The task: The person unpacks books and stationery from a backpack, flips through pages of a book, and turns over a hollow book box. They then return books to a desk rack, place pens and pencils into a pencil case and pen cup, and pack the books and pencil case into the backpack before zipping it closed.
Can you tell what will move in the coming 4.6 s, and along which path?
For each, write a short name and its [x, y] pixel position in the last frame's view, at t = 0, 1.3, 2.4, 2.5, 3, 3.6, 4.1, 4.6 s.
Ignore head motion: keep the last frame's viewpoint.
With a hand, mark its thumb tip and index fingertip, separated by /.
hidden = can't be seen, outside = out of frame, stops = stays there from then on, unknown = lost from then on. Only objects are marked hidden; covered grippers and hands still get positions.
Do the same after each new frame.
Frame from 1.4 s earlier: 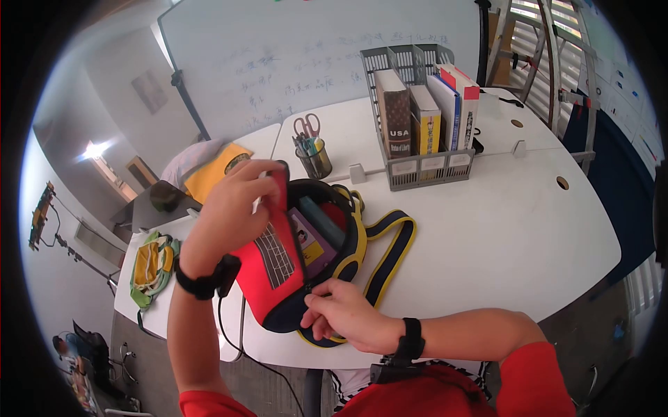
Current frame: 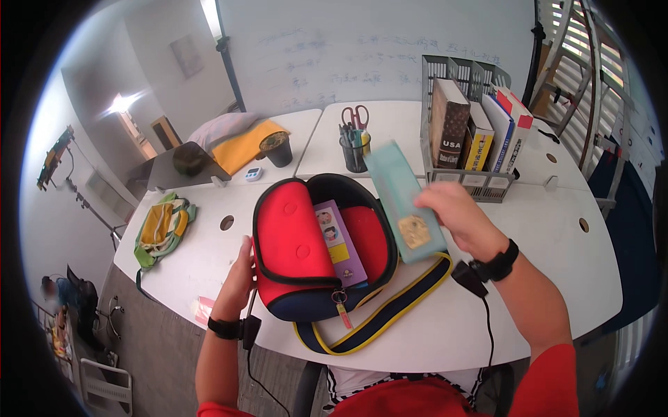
red and navy backpack: [322, 248] [200, 248] [208, 249] stops
translucent teal pencil case: [405, 203] [239, 239] [427, 242] [426, 242] [428, 236] [428, 239] [422, 237] [439, 254]
left hand: [252, 240]/[254, 237] [177, 256]/[175, 242] [432, 229]/[438, 238] [427, 226]/[436, 238] [422, 228]/[431, 232] [433, 243]/[429, 239] [418, 236]/[426, 229] [439, 257]/[438, 245]
right hand: [418, 198]/[409, 201] [238, 231]/[233, 238] [437, 266]/[434, 243] [433, 264]/[431, 237] [437, 247]/[425, 227] [445, 253]/[435, 242] [454, 229]/[449, 208] [435, 227]/[430, 207]

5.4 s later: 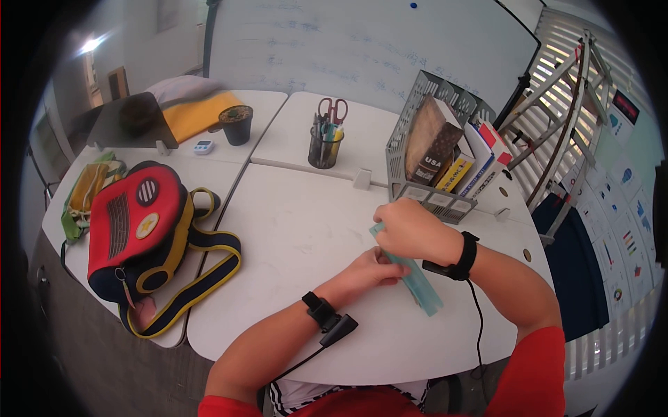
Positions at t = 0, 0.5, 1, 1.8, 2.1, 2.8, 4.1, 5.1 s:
translucent teal pencil case: [409, 271] [403, 265] [396, 270] [367, 237] [355, 229] [364, 210] [445, 259] [486, 241]
green pencil: hidden hidden hidden [383, 261] [382, 269] [378, 271] [372, 271] [372, 271]
teal pencil: hidden hidden [391, 277] [393, 252] [400, 253] [396, 255] [382, 267] [382, 267]
dark red pencil with topper: hidden [406, 273] [398, 275] [403, 251] [406, 252] [405, 252] [389, 264] [389, 264]
short tan pencil: hidden hidden [390, 282] [368, 241] [369, 248] stops
long brown pen: hidden hidden hidden [372, 269] [357, 257] hidden [370, 232] [337, 231]
left hand: [406, 269]/[403, 257] [403, 268]/[406, 256] [398, 245]/[406, 254] [400, 221]/[371, 196] [390, 222]/[365, 188] [367, 225]/[379, 182] [375, 257]/[373, 240] [325, 227]/[328, 229]
right hand: [389, 233]/[383, 221] [410, 229]/[406, 203] [425, 253]/[427, 226] [387, 290]/[396, 288] [390, 292]/[399, 289] [388, 295]/[397, 290] [498, 273]/[489, 262] [504, 272]/[509, 267]

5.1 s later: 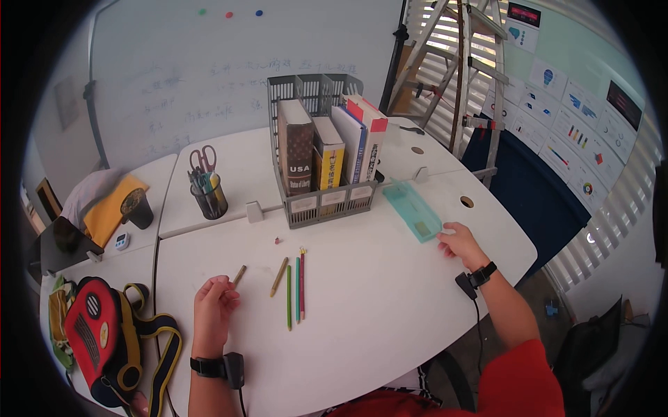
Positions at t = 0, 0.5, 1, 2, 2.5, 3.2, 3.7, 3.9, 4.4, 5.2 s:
translucent teal pencil case: [411, 210] [401, 206] [386, 196] [400, 206] stops
left hand: [222, 280]/[227, 281] [224, 282]/[229, 282] [225, 282]/[230, 282] [225, 281]/[230, 283] [223, 279]/[229, 282] [225, 281]/[232, 283] [207, 276]/[216, 275] [186, 271]/[196, 271] [184, 274]/[192, 276] [184, 275]/[191, 277]
right hand: [439, 235]/[445, 226] [421, 226]/[424, 215] [379, 216]/[382, 189] [380, 167]/[392, 162] [364, 172]/[368, 168] [370, 153]/[369, 148] [359, 196]/[352, 203] outside/[436, 409] outside outside

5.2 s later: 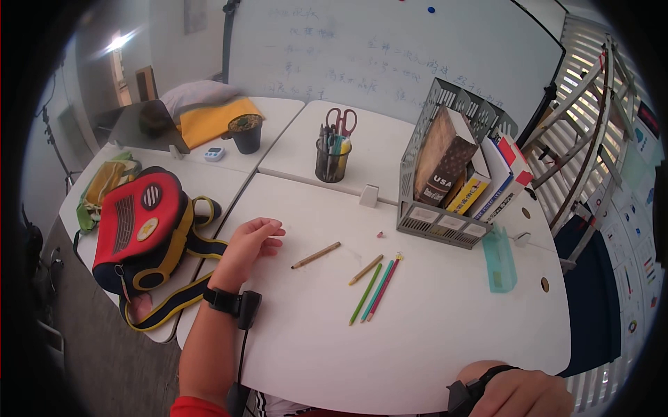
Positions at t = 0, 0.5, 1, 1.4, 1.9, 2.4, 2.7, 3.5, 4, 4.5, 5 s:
yellow highlighter: [345, 150] [345, 150] [345, 150] [345, 150] [345, 150] [345, 150] [345, 150] hidden hidden [346, 150] [356, 130]
left hand: [275, 221]/[280, 226] [275, 223]/[281, 227] [264, 214]/[270, 218] [157, 218]/[148, 204] [95, 195]/[102, 194] [97, 214]/[100, 198] [304, 194]/[289, 167] [352, 139]/[333, 123] [351, 141]/[347, 127] [354, 131]/[348, 122] [350, 102]/[338, 100]
right hand: outside outside outside outside [181, 298]/[180, 289] [280, 299]/[272, 301] [403, 309]/[394, 305] [403, 309]/[384, 309] [401, 310]/[383, 310] unknown

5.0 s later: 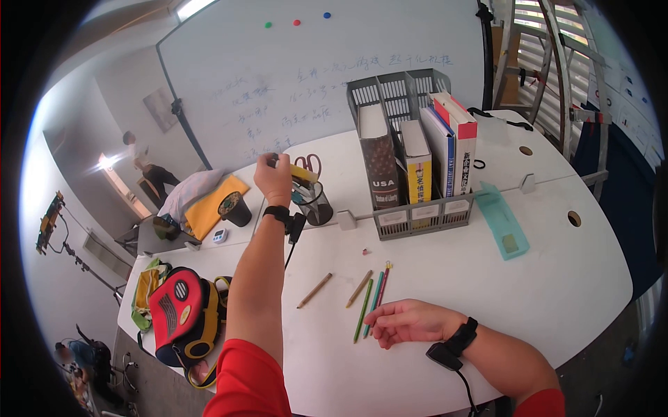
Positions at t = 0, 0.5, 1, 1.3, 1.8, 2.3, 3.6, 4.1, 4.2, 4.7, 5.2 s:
long brown pen: [314, 291] [314, 291] [314, 291] [314, 291] [314, 291] [314, 291] [314, 291] [314, 291] [314, 291] [323, 293] [337, 303]
yellow highlighter: [302, 173] [271, 149] [248, 200] [279, 228] [271, 263] [285, 276] [296, 272] stops
small blue scissors: [301, 191] [287, 184] [282, 225] [319, 252] [326, 259] stops
black marker: hidden [275, 158] [259, 205] [292, 234] [282, 267] [285, 279] hidden [245, 281] [248, 278] [300, 267] [294, 270]
dark gray pen: hidden [281, 152] [261, 196] [290, 227] [287, 259] [277, 270] [284, 259] stops
gray gel pen: hidden hidden hidden hidden [272, 297] [259, 293] [276, 311] [276, 311] [276, 311] [285, 317] [291, 309]
clear gel pen with black grip: hidden hidden hidden hidden hidden [276, 293] [291, 292] [291, 292] [291, 292] [314, 298] [318, 294]
clear gel pen with black grip: hidden hidden hidden hidden hidden [268, 292] [289, 273] [254, 287] [251, 283] [313, 300] [335, 315]
left hand: [283, 154]/[275, 156] [244, 144]/[247, 148] [234, 204]/[244, 203] [262, 229]/[269, 231] [265, 255]/[271, 265] [274, 257]/[273, 264] [288, 286]/[278, 267] [247, 289]/[244, 288] [258, 292]/[249, 287] [307, 298]/[297, 276] [295, 291]/[293, 285]

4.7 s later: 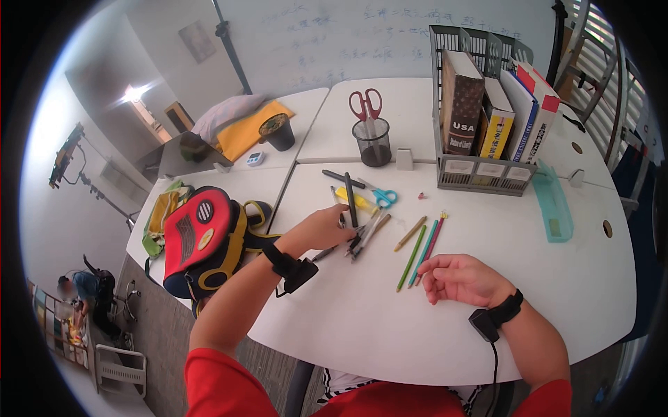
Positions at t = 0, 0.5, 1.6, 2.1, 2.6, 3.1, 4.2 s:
long brown pen: [373, 231] [387, 245] stops
yellow highlighter: [358, 201] [358, 201] [358, 201] [358, 201] [358, 201] [358, 201] [345, 168]
black marker: [351, 199] [343, 201] [349, 206] [312, 204] [319, 206] [331, 206] [356, 218]
gray gel pen: [325, 252] [333, 244] [331, 238] stops
clear gel pen with black grip: [365, 237] [387, 258] stops
left hand: [354, 235]/[344, 209] [341, 225]/[338, 218] [345, 214]/[348, 194] [311, 201]/[305, 195] [326, 208]/[310, 199] [330, 214]/[323, 205] [341, 179]/[330, 184]

